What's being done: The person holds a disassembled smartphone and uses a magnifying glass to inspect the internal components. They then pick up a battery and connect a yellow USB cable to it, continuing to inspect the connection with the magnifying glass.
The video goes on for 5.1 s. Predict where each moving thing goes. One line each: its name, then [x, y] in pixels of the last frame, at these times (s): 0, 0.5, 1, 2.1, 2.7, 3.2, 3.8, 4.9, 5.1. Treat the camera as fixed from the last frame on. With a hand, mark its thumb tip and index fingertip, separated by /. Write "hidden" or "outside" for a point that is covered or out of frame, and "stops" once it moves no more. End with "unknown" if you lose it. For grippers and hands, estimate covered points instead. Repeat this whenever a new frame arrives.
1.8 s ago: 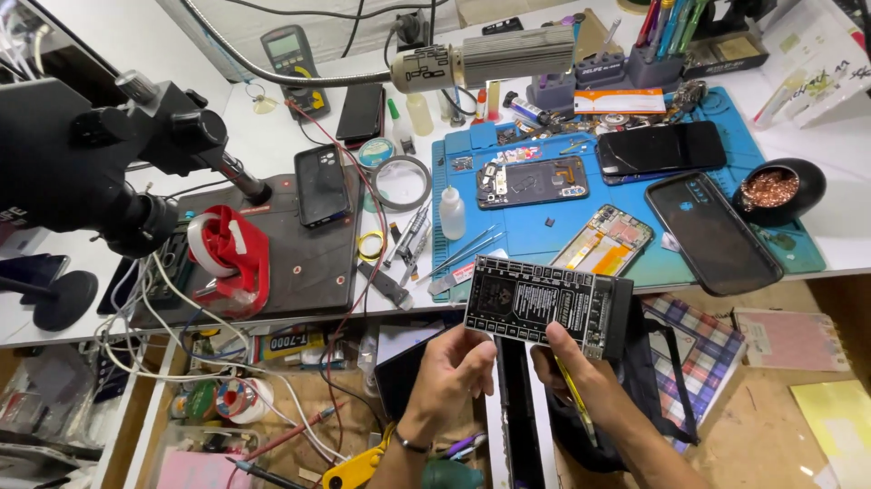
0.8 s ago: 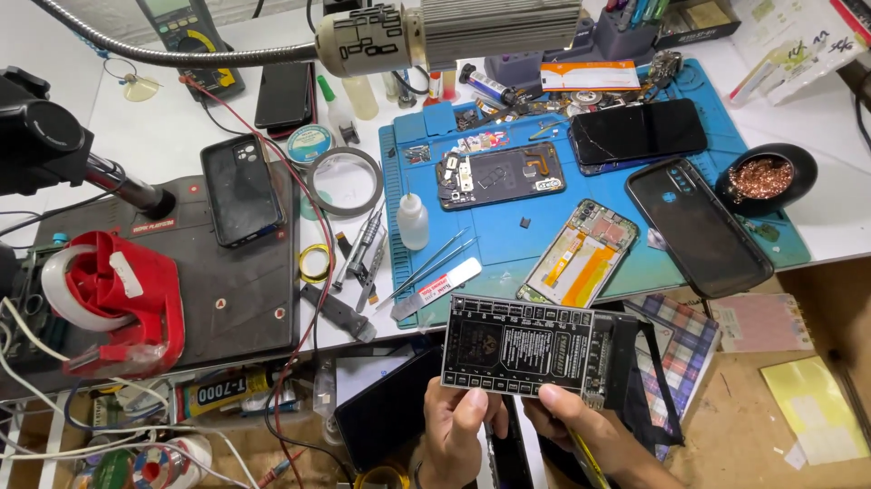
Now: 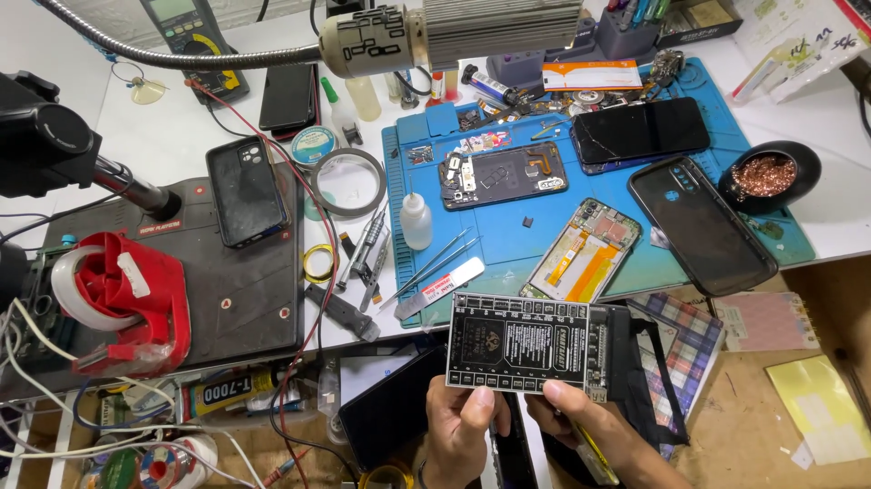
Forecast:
large black battery activation board with white print: [536, 348] [539, 340] [570, 309] [510, 345] [523, 326] [527, 333] [534, 330] [550, 325] [552, 326]
yellow magnifying glass: [386, 480] [386, 480] [386, 480] [311, 470] [518, 402] [522, 403] [513, 397] [494, 386] [493, 386]
silver phone battery with yellow edges: [593, 455] [594, 452] [589, 438] [581, 474] [574, 445] [579, 456] [582, 452] [593, 445] [595, 445]
left hand: [489, 389]/[501, 431] [493, 378]/[497, 422] [269, 430]/[293, 437] outside/[314, 485] [515, 436]/[510, 404] [504, 422]/[502, 391] [492, 415]/[490, 387] [480, 415]/[467, 380] [480, 415]/[466, 379]
right hand: [548, 383]/[563, 428] [549, 383]/[570, 425] [556, 358]/[569, 413] [525, 399]/[542, 440] [537, 391]/[516, 408] [538, 395]/[522, 411] [549, 399]/[512, 390] [552, 378]/[528, 379] [553, 378]/[532, 387]

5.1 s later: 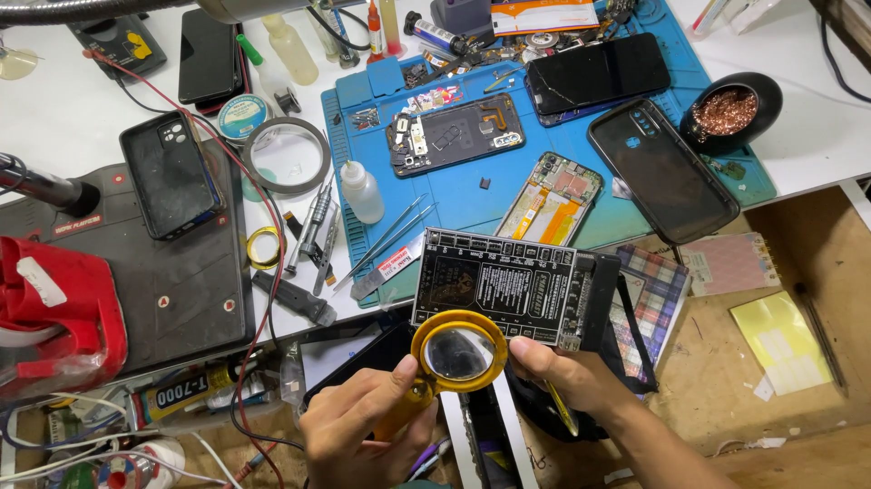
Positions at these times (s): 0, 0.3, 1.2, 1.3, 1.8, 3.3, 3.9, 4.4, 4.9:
large black battery activation board with white print: [514, 291] [515, 288] [514, 290] [502, 305] [458, 363] [187, 325] stops
yellow magnifying glass: [448, 361] [442, 359] [433, 359] [379, 354] [278, 436] [296, 488] stops
silver phone battery with yellow edges: [561, 406] [562, 405] [562, 407] [564, 414] [536, 438] hidden [524, 435] [552, 446] [592, 462]
blue and yellow USB cable with narrow black connector board: hidden hidden hidden hidden hidden hidden outside outside [562, 337]
left hand: [433, 394]/[412, 360] [426, 394]/[406, 360] [414, 395]/[383, 352] [392, 391]/[353, 353] [281, 471]/[261, 450] outside unknown
right hand: [515, 344]/[497, 354] [516, 343]/[501, 350] [516, 345]/[504, 363] [510, 359]/[500, 361] [476, 403]/[484, 406] [460, 383]/[441, 409] [459, 387]/[444, 415] outside/[414, 424] [531, 378]/[501, 429]

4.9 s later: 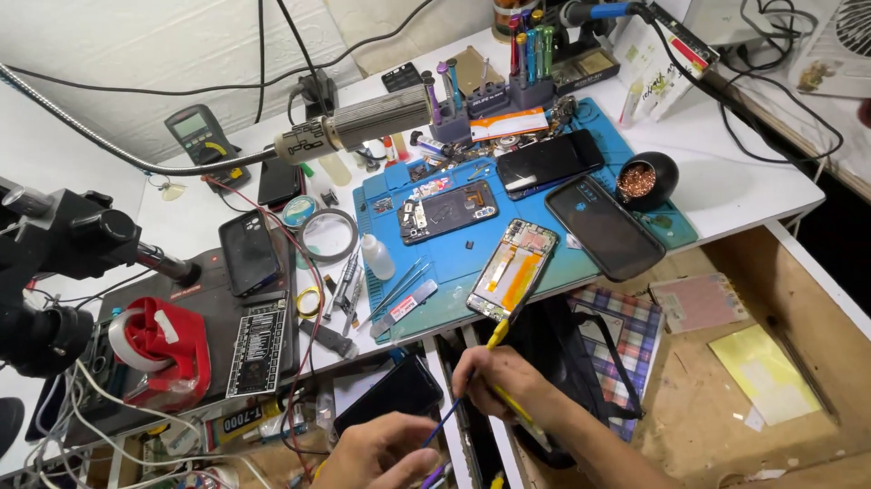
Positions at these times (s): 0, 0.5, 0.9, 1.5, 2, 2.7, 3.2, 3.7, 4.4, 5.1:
silver phone battery with yellow edges: [519, 414] [498, 444] [519, 433] [477, 407] [476, 405] [471, 407] [474, 410] [486, 401] [501, 418] [515, 380]
blue and yellow USB cable with narrow black connector board: [499, 331] [381, 352] [449, 406] [421, 381] [417, 371] [412, 359] [427, 363] [432, 355] [416, 375] [444, 324]
left hand: [431, 443]/[433, 417] [396, 364]/[410, 359] [480, 411]/[486, 392] [450, 377]/[445, 387] [454, 366]/[448, 384] [420, 354]/[445, 343] [438, 370]/[435, 347] [437, 361]/[444, 343] [420, 382]/[428, 358] [282, 381]/[312, 355]
right hand: [474, 356]/[457, 394] [443, 387]/[429, 413] [463, 389]/[475, 400] [453, 376]/[434, 384] [454, 373]/[441, 384] [457, 364]/[465, 389] [462, 368]/[474, 392] [468, 359]/[451, 375] [469, 368]/[452, 394] [504, 320]/[476, 344]

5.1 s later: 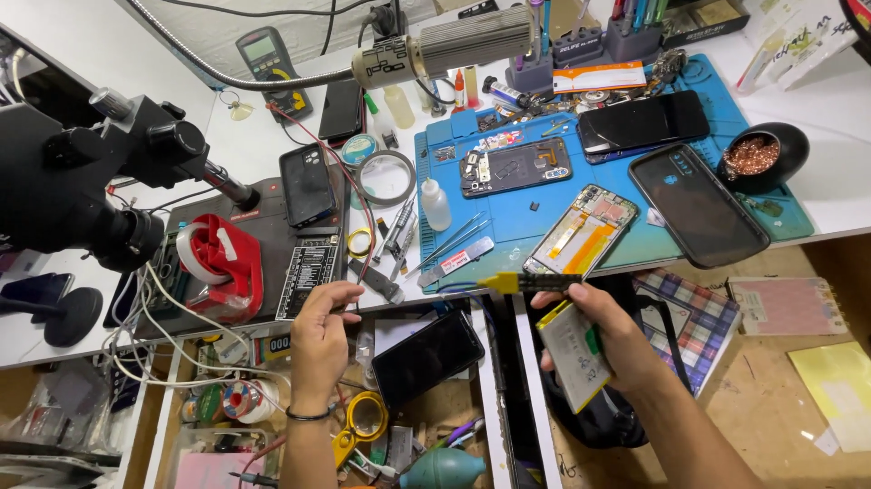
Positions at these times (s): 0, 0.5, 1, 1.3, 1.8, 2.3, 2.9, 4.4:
yellow magnifying glass: [359, 424] [359, 424] [358, 419] [319, 409] [468, 242] [500, 253] [504, 271] [508, 293]
silver phone battery with yellow edges: [574, 353] [584, 357] [556, 366] [542, 366] [542, 358] [546, 354] stops
blue and yellow USB cable with narrow black connector board: [505, 283] [527, 280] [488, 298] [470, 302] [473, 299] [475, 297] [476, 300] [481, 306]
left hand: [332, 313]/[363, 293] [415, 342]/[420, 313] [361, 440]/[348, 404] [320, 442]/[300, 404] [480, 322]/[444, 272] [499, 327]/[484, 288] [498, 328]/[481, 290] [502, 331]/[478, 292]
right hand: [574, 288]/[536, 309] [591, 287]/[545, 306] [555, 302]/[518, 322] [538, 307]/[503, 326] [538, 303]/[522, 325] [545, 301]/[529, 322] [549, 299]/[541, 326] [551, 297]/[550, 326]

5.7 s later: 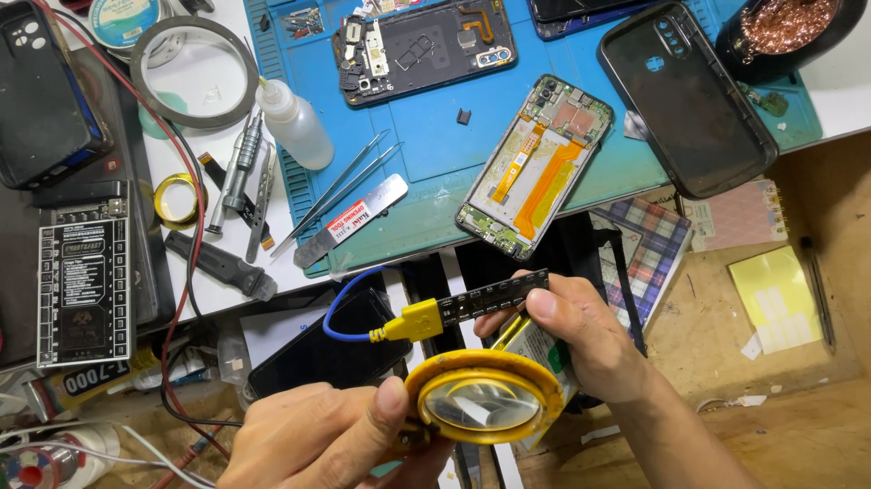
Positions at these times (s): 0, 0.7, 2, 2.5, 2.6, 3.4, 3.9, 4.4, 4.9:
left hand: [436, 403]/[395, 365] [437, 400]/[407, 362] [439, 399]/[416, 367] [439, 400]/[405, 361] [439, 399]/[406, 363] [425, 393]/[385, 360] [440, 401]/[399, 364] [443, 402]/[404, 362] [446, 402]/[407, 366]

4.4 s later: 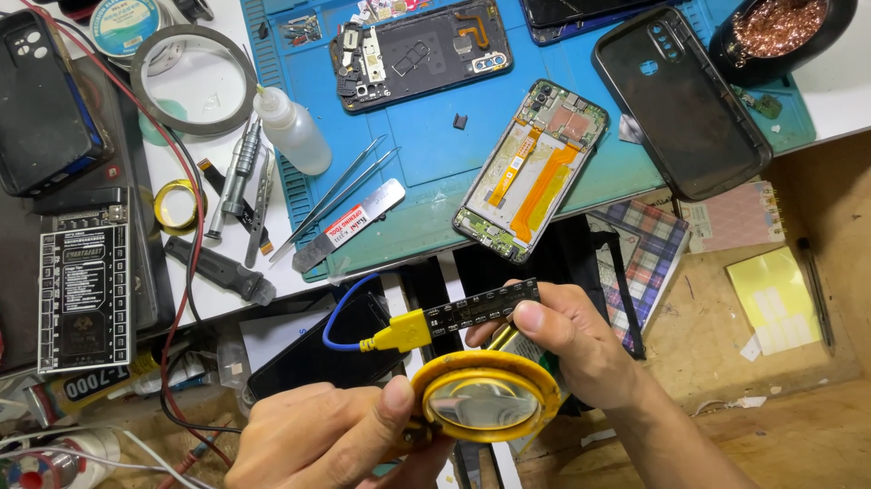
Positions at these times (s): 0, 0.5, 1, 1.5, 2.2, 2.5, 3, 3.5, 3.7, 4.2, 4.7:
yellow magnifying glass: [472, 401] [472, 400] [472, 401] [471, 401] [458, 397] [398, 386] [335, 460] outside hidden hidden hidden
silver phone battery with yellow edges: [525, 357] [523, 355] [522, 355] [524, 357] [531, 365] [522, 377] [527, 386] [522, 411] [533, 412] [509, 415] [490, 407]
blue and yellow USB cable with narrow black connector board: [408, 330] [407, 330] [407, 328] [407, 328] [409, 326] [416, 314] [411, 316] [401, 342] [408, 351] [420, 338] [433, 338]
left hand: [439, 407]/[399, 368] [442, 407]/[402, 372] [435, 402]/[400, 367] [436, 404]/[400, 366] [421, 400]/[384, 362] [394, 402]/[312, 369] unknown
right hand: [517, 308]/[478, 338] [516, 307]/[474, 337] [516, 306]/[472, 338] [517, 306]/[470, 339] [519, 307]/[471, 338] [521, 298]/[474, 333] [523, 302]/[472, 335] [519, 324]/[466, 353] [523, 333]/[475, 358] [490, 362]/[470, 367] [462, 363]/[448, 368]

